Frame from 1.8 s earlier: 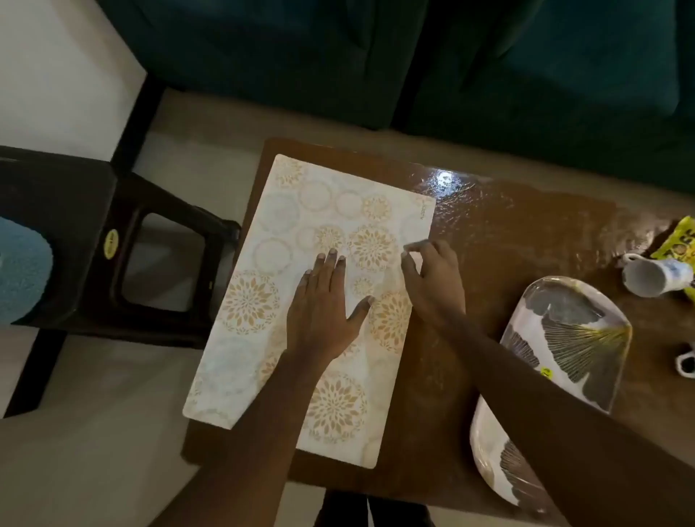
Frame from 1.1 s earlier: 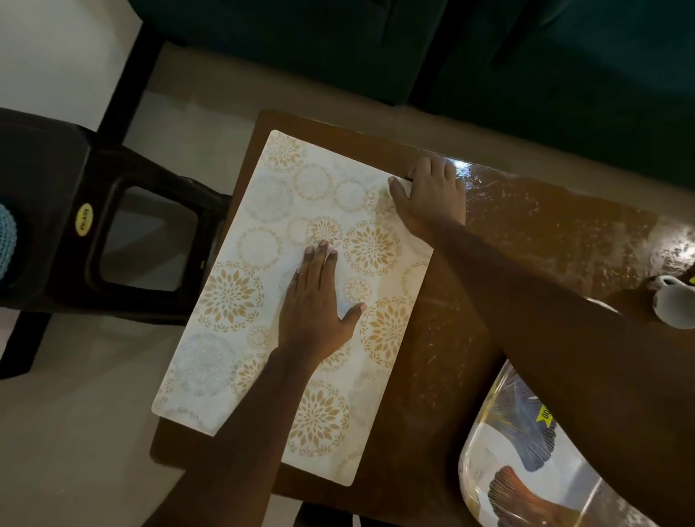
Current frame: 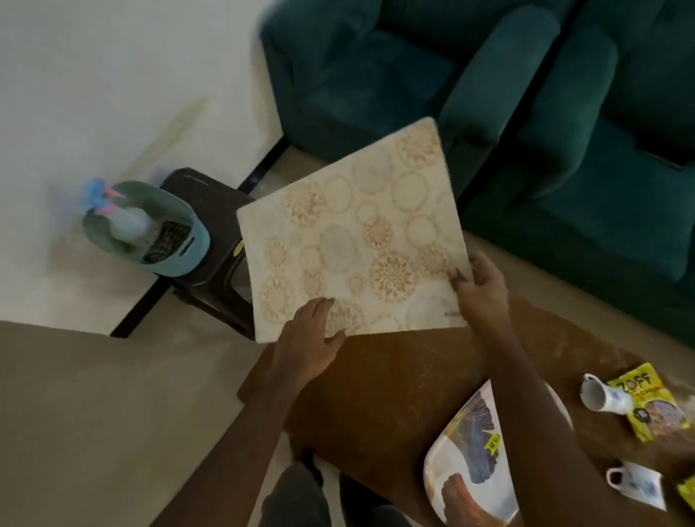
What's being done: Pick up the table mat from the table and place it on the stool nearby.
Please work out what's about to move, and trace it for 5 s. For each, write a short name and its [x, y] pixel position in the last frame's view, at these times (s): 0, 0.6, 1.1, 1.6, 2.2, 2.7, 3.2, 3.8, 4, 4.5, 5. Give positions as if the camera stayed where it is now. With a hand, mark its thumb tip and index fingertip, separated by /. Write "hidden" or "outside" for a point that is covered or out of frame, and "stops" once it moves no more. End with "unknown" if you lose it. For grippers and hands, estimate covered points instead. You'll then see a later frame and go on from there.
white floral table mat: [356, 244] [245, 187] [138, 139] [182, 133] [217, 130] [234, 173] [231, 183] [223, 189] stops
left hand: [346, 325]/[331, 293] [172, 261]/[156, 257] [65, 194]/[67, 190] [104, 164]/[119, 183] [143, 137]/[154, 136] [179, 187]/[194, 162] [175, 197]/[195, 181] [173, 192]/[189, 176] [178, 172]/[192, 158] [162, 156]/[176, 138] [115, 193]/[127, 165]
right hand: [451, 266]/[449, 257] [315, 298]/[319, 294] [220, 254]/[231, 239] [253, 189]/[266, 185] [265, 172]/[278, 168] [272, 211]/[283, 207] [271, 221]/[278, 218] [262, 214]/[288, 212] [239, 195]/[263, 188] [193, 157]/[214, 148] [164, 193]/[187, 179]

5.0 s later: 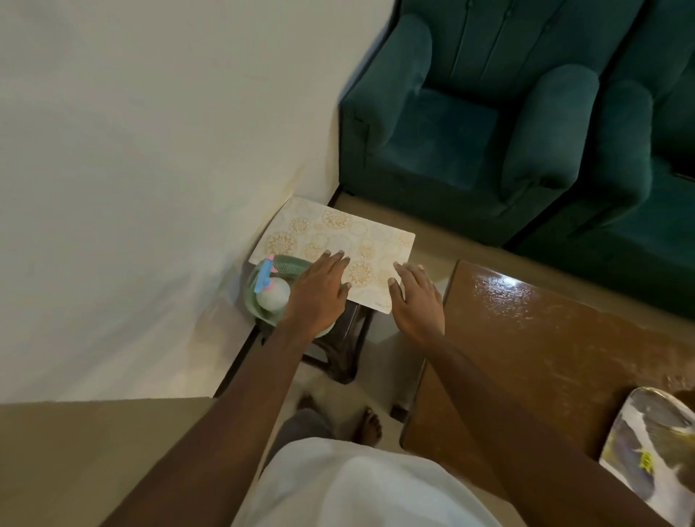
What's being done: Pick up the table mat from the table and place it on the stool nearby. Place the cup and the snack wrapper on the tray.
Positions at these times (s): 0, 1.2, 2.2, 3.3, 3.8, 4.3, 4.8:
white cup with blue flower: outside outside outside outside outside outside [686, 449]
left hand: [346, 282]/[346, 256] [559, 496]/[539, 439] outside outside outside outside outside/[691, 436]
right hand: [394, 279]/[397, 262] [621, 508]/[632, 461] outside outside outside outside outside

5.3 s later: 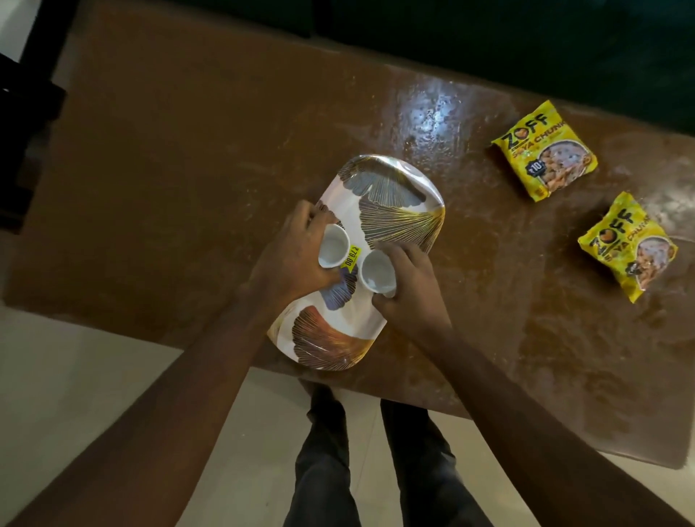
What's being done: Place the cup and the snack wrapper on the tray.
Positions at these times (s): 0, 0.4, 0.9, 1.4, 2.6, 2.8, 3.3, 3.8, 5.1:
white cup with blue flower: [379, 272] [372, 276] [366, 277] stops
yellow Zoff snack packet: [545, 151] [545, 151] [545, 151] [545, 151] [526, 166] [498, 165] [337, 226] [308, 322] outside
yellow Zoff snack packet: [628, 246] [628, 246] [628, 246] [628, 246] [582, 240] [560, 247] [448, 214] [381, 217] [209, 92]
left hand: [342, 276]/[333, 225] [333, 273]/[329, 219] [329, 278]/[330, 210] [447, 212]/[451, 172] [538, 169]/[523, 168] [504, 173]/[493, 166] [326, 244]/[316, 242] [301, 341]/[288, 332] [314, 329]/[271, 334]
right hand: [378, 299]/[377, 247] [366, 299]/[377, 252] [373, 297]/[395, 248] [494, 262]/[512, 222] [603, 237]/[598, 212] [585, 240]/[589, 212] [466, 225]/[454, 218] [410, 223]/[398, 220] [388, 220]/[394, 184]

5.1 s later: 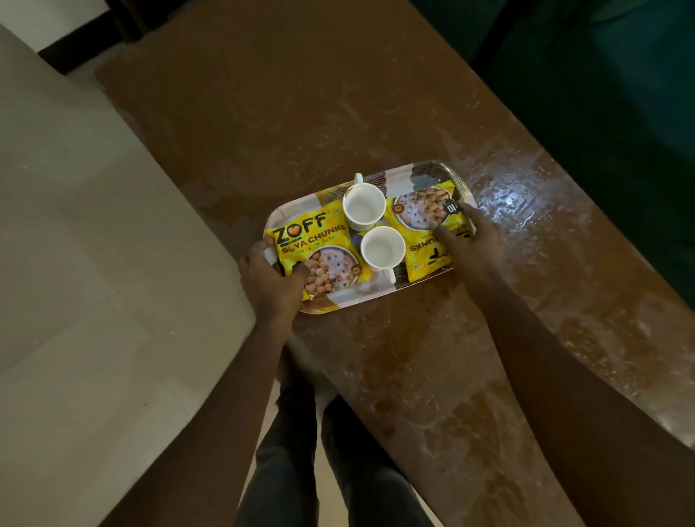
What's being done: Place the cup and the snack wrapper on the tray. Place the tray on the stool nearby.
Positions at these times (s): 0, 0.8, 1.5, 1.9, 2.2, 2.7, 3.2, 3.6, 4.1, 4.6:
leaf-patterned serving tray: [369, 237] [366, 233] outside outside outside outside outside outside outside outside
left hand: [308, 265]/[272, 244] [229, 238]/[177, 168] outside outside outside outside outside outside outside outside
right hand: [429, 222]/[453, 200] [483, 263]/[532, 201] outside outside outside outside outside outside outside outside

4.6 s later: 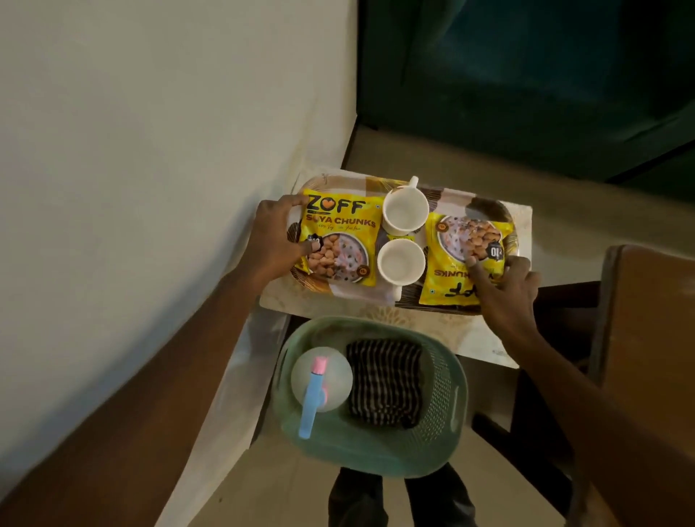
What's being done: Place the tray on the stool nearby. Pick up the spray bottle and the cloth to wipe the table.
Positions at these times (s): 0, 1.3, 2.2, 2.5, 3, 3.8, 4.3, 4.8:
leaf-patterned serving tray: [402, 246] [393, 270] [391, 260] stops
spray bottle with blue and pink nozzle: [319, 384] [319, 384] [323, 388] [323, 385] [328, 373] outside outside outside
dark checked cloth: [384, 381] [384, 381] [374, 399] [376, 402] [394, 387] outside hidden outside
left hand: [316, 246]/[306, 200] [321, 286]/[320, 264] [339, 415]/[322, 355] [338, 408]/[322, 360] [355, 406]/[333, 333] outside unknown
right hand: [470, 260]/[496, 262] [461, 293]/[483, 284] [371, 387]/[367, 345] [373, 395]/[359, 360] [393, 391]/[397, 370] outside unknown

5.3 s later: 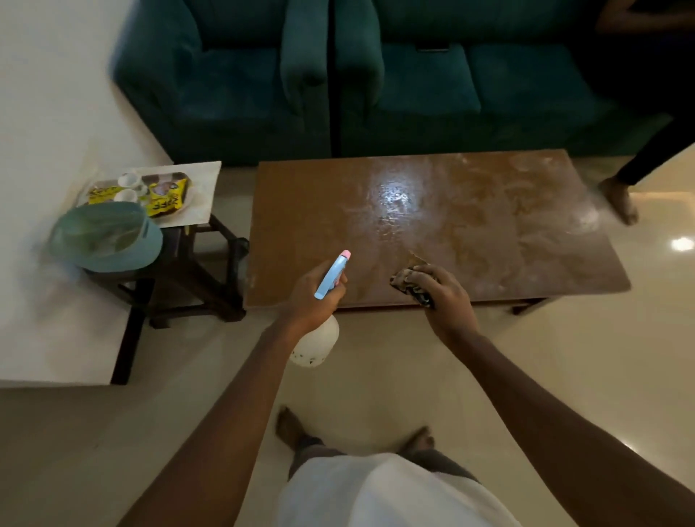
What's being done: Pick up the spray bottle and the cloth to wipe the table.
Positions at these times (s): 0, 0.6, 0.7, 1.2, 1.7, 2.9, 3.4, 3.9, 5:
spray bottle with blue and pink nozzle: [320, 317] [489, 310] [507, 298] [548, 274] [558, 276] [573, 251] [568, 242] [558, 243] [548, 239]
dark checked cloth: [413, 285] [590, 301] [606, 297] [645, 281] [641, 276] [617, 258] [596, 250] [592, 247] [597, 251]
left hand: [342, 283]/[345, 279] [537, 285]/[520, 290] [560, 273]/[538, 281] [625, 246]/[574, 269] [614, 250]/[582, 266] [594, 219]/[592, 230] [585, 209]/[589, 218] [591, 206]/[574, 218] [593, 204]/[577, 222]
right hand: [423, 303]/[410, 279] [618, 326]/[598, 290] [631, 321]/[611, 286] [674, 305]/[654, 274] [662, 294]/[647, 267] [593, 260]/[594, 245] [583, 259]/[583, 241] [578, 256]/[576, 238] [588, 259]/[585, 240]

